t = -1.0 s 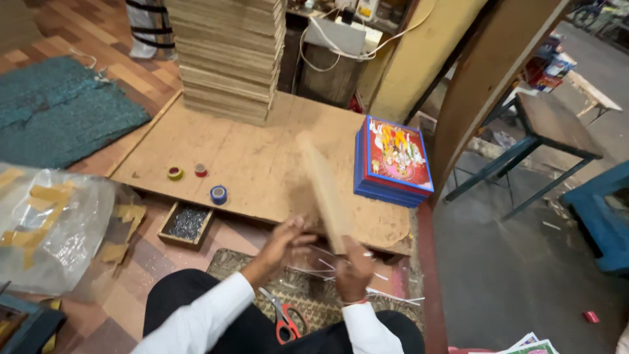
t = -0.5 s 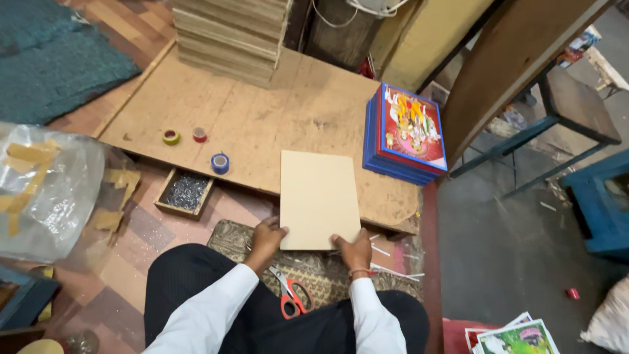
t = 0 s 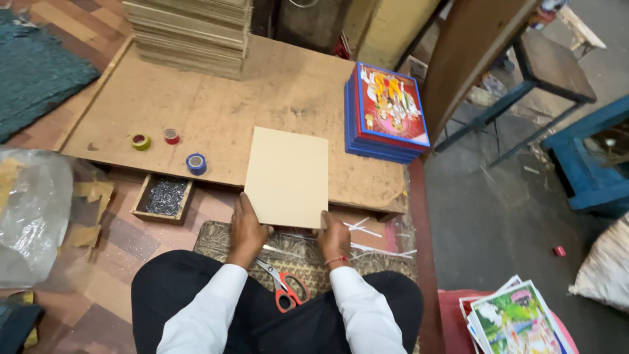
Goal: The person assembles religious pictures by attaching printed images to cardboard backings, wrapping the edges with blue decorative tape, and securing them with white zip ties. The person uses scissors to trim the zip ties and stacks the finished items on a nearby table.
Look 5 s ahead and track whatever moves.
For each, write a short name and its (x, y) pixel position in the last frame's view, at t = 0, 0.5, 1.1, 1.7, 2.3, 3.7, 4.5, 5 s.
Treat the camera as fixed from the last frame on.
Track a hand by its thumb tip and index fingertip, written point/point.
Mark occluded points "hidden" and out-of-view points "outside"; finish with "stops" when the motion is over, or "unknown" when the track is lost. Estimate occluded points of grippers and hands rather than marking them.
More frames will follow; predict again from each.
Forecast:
plain tan cardboard sheet: (288, 178) (273, 174) (284, 175) stops
blue and green religious print: (517, 324) (517, 324) outside outside outside (282, 173) stops
left hand: (267, 221)/(240, 191) (257, 225)/(245, 214) (261, 230)/(254, 220) (306, 210)/(298, 200) (494, 312)/(494, 303) (259, 222)/(257, 190) (258, 218)/(257, 190) (258, 215)/(252, 188)
right hand: (318, 231)/(324, 213) (412, 280)/(423, 272) (484, 320)/(486, 323) (522, 353)/outside (480, 347)/outside (328, 206)/(330, 201) (321, 221)/(324, 210) (319, 220)/(326, 207)

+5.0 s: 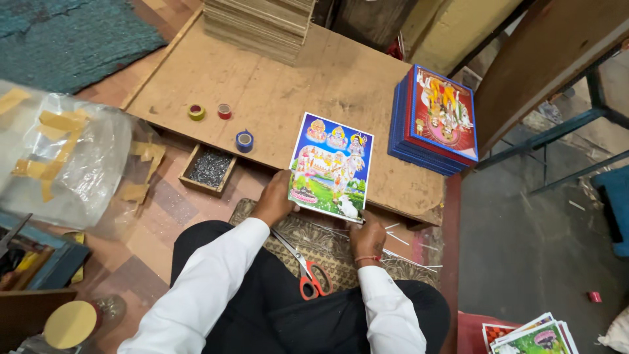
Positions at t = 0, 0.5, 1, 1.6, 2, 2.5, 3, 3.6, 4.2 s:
blue and green religious print: (331, 166) (331, 166) (332, 166) (355, 176) (337, 172) (321, 182) (312, 177) stops
orange-handled scissors: (305, 268) (305, 268) (305, 268) (305, 268) (305, 268) (306, 275) (326, 300) (328, 279) (327, 278)
left hand: (296, 205)/(295, 177) (295, 205)/(292, 181) (299, 206)/(291, 183) (299, 182)/(274, 147) (295, 187)/(296, 185) (307, 215)/(309, 215) (331, 226)/(330, 224) stops
right hand: (353, 220)/(361, 209) (349, 220)/(358, 213) (351, 217)/(366, 206) (408, 210)/(409, 197) (434, 176)/(440, 164) (307, 279)/(314, 267) (333, 303)/(316, 303) (328, 282)/(318, 288) (327, 281)/(318, 286)

